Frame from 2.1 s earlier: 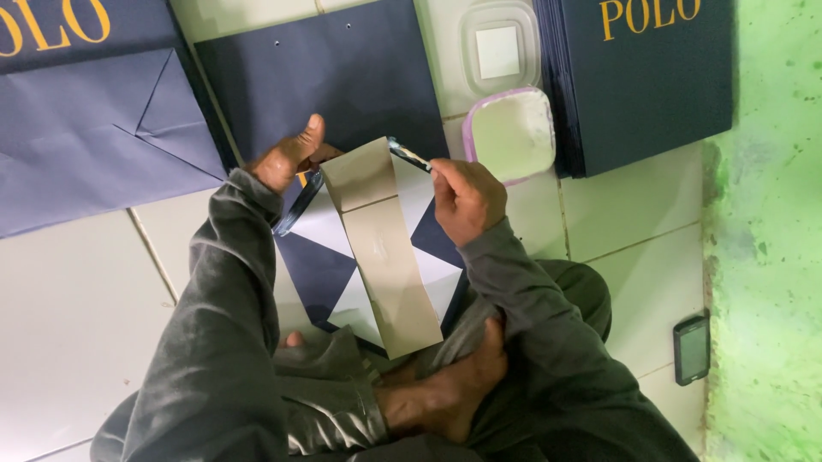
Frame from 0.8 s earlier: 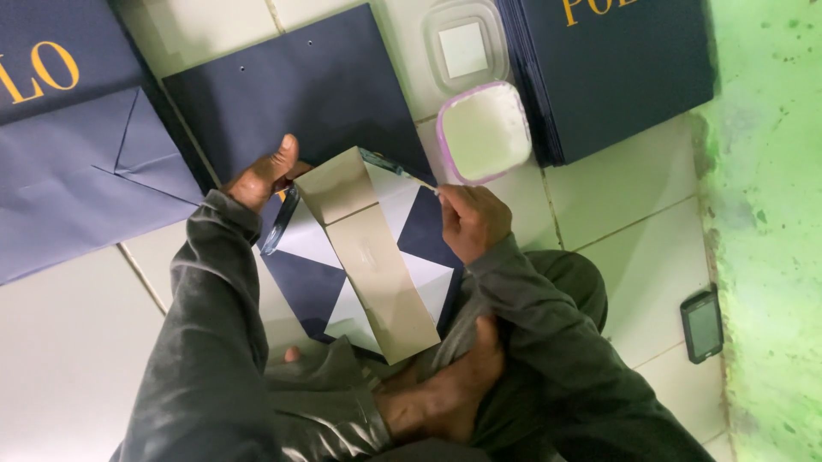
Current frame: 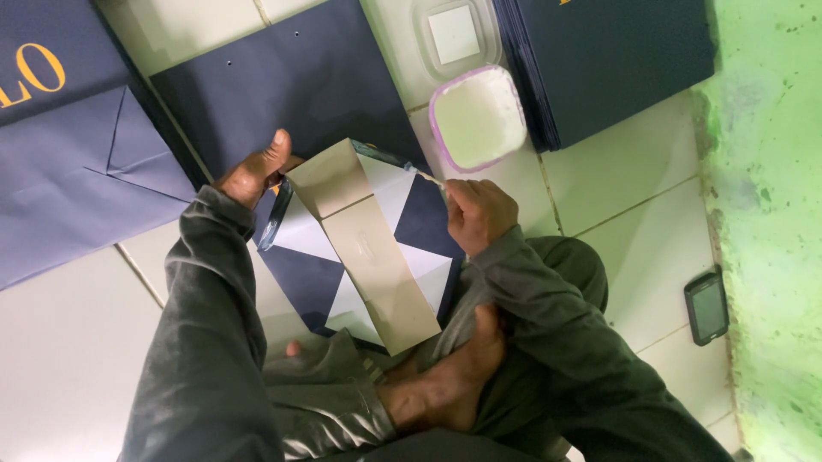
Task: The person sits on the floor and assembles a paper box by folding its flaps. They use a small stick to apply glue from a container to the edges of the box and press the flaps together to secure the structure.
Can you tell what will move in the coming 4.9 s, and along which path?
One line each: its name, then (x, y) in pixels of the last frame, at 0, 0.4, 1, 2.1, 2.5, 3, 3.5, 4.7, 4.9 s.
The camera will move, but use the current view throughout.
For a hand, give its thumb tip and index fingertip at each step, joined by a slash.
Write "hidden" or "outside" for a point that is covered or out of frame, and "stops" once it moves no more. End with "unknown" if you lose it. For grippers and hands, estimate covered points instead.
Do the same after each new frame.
small glue stick: (429, 177) (404, 168) (387, 158) (420, 171) (427, 172) (432, 179) (431, 172) (410, 162) (395, 158)
left hand: (306, 123)/(306, 185) (298, 130)/(299, 183) (312, 122)/(308, 182) (307, 121)/(307, 178) (307, 122)/(303, 174) (307, 116)/(307, 178) (303, 122)/(306, 176) (307, 131)/(342, 168) (301, 135)/(336, 171)
right hand: (456, 193)/(444, 188) (434, 184)/(420, 182) (418, 175)/(399, 168) (451, 189)/(435, 182) (454, 190)/(441, 185) (453, 195)/(448, 191) (447, 189)/(445, 184) (428, 180)/(423, 176) (418, 179)/(408, 176)

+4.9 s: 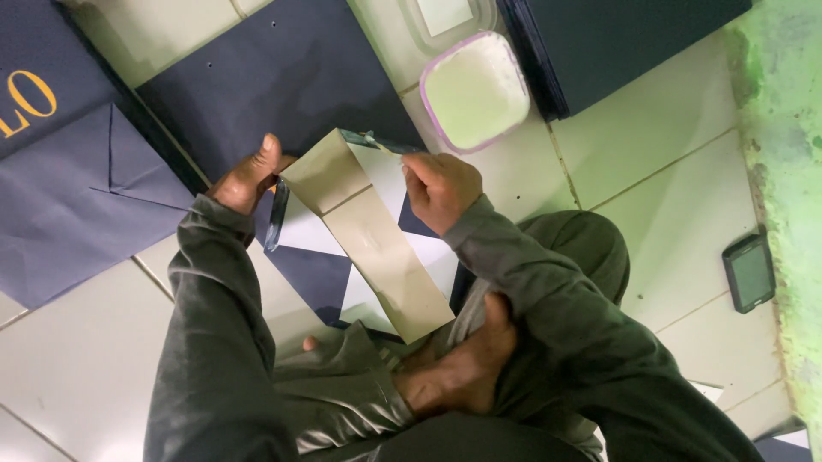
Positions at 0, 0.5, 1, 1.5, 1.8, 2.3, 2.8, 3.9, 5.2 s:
small glue stick: (387, 148) (425, 160) (389, 150) (398, 154) (388, 150) (359, 143) (393, 154) (387, 157) (421, 167)
left hand: (279, 137)/(324, 168) (283, 131)/(313, 170) (286, 136)/(319, 168) (287, 137)/(317, 161) (296, 137)/(323, 175) (293, 136)/(318, 180) (299, 137)/(321, 171) (294, 132)/(310, 181) (282, 140)/(308, 167)
right hand: (413, 167)/(402, 165) (446, 176)/(441, 176) (414, 166)/(405, 165) (422, 169)/(415, 169) (414, 166)/(406, 166) (389, 161)/(379, 160) (419, 172)/(408, 170) (418, 176)/(406, 176) (441, 188)/(435, 183)

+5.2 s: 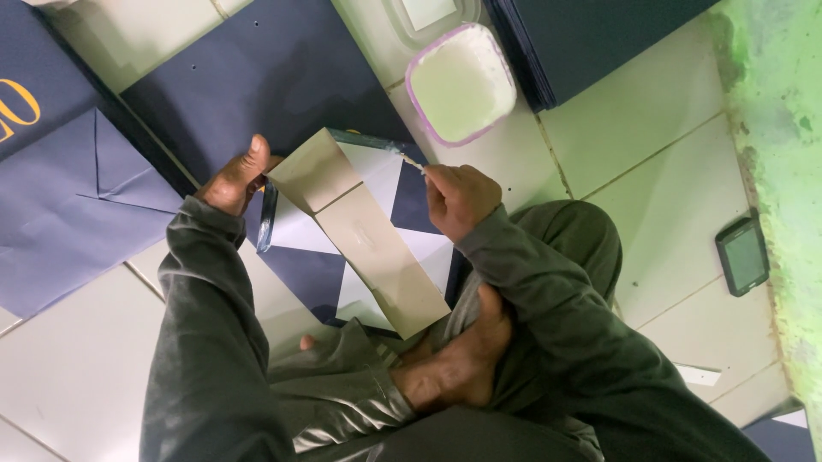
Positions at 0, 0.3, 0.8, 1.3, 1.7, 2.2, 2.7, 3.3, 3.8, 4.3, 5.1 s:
navy paper bag with cardboard base: (335, 194) (333, 193) (333, 193) (335, 192) (334, 192) (334, 193) (336, 195) (333, 199) (333, 199) (318, 202) (354, 275)
small glue stick: (410, 160) (421, 158) (423, 162) (403, 162) (390, 158) (395, 164) (352, 153) (374, 153) (354, 153) (439, 184) (509, 140)
left hand: (269, 138)/(298, 165) (261, 136)/(291, 170) (283, 125)/(306, 168) (286, 125)/(318, 160) (269, 131)/(291, 160) (267, 134)/(287, 162) (266, 137)/(286, 162) (285, 135)/(308, 181) (278, 140)/(303, 174) (217, 141)/(267, 161) (277, 319)/(272, 318)
right hand: (431, 181)/(424, 176) (441, 177)/(437, 173) (442, 179)/(438, 179) (427, 180)/(420, 179) (417, 179)/(406, 176) (423, 180)/(412, 176) (387, 167)/(368, 166) (409, 169)/(393, 166) (392, 166)/(374, 166) (458, 193)/(455, 181) (527, 115)/(522, 114)

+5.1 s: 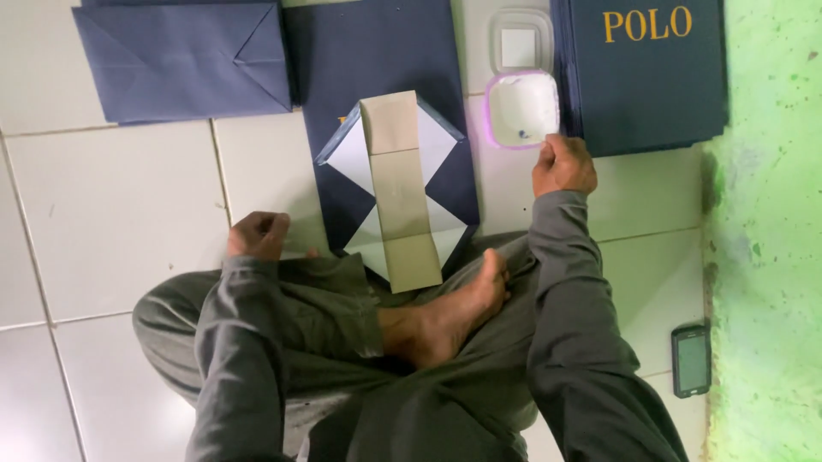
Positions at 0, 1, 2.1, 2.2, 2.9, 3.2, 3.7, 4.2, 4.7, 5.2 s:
left hand: (284, 217)/(277, 219) (316, 219)/(311, 211) (362, 243)/(305, 204) (363, 244)/(305, 205) stops
right hand: (550, 146)/(548, 141) (505, 194)/(506, 190) (482, 163)/(490, 144) (480, 162)/(484, 143) (474, 161)/(478, 142) (466, 156)/(468, 136) (448, 137)/(449, 122) (428, 117)/(429, 107) (453, 133)/(452, 142) (373, 181)/(355, 149)

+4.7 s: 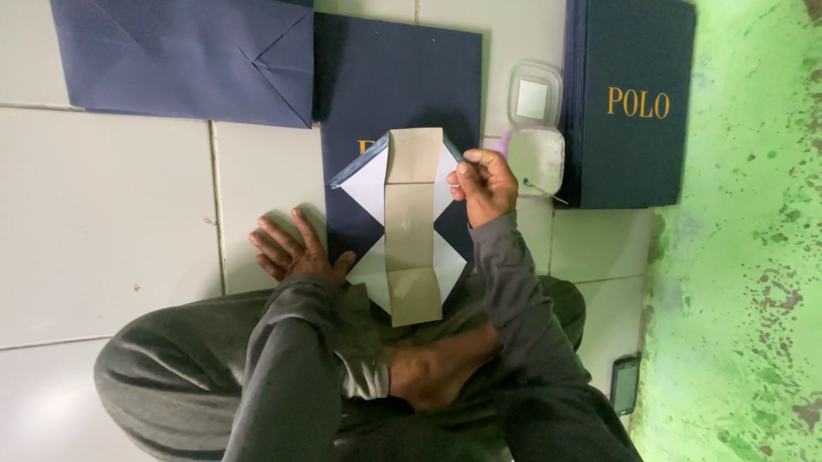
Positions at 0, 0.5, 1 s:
right hand: (464, 160)/(460, 168) (376, 196)/(363, 160) (337, 212)/(327, 177)

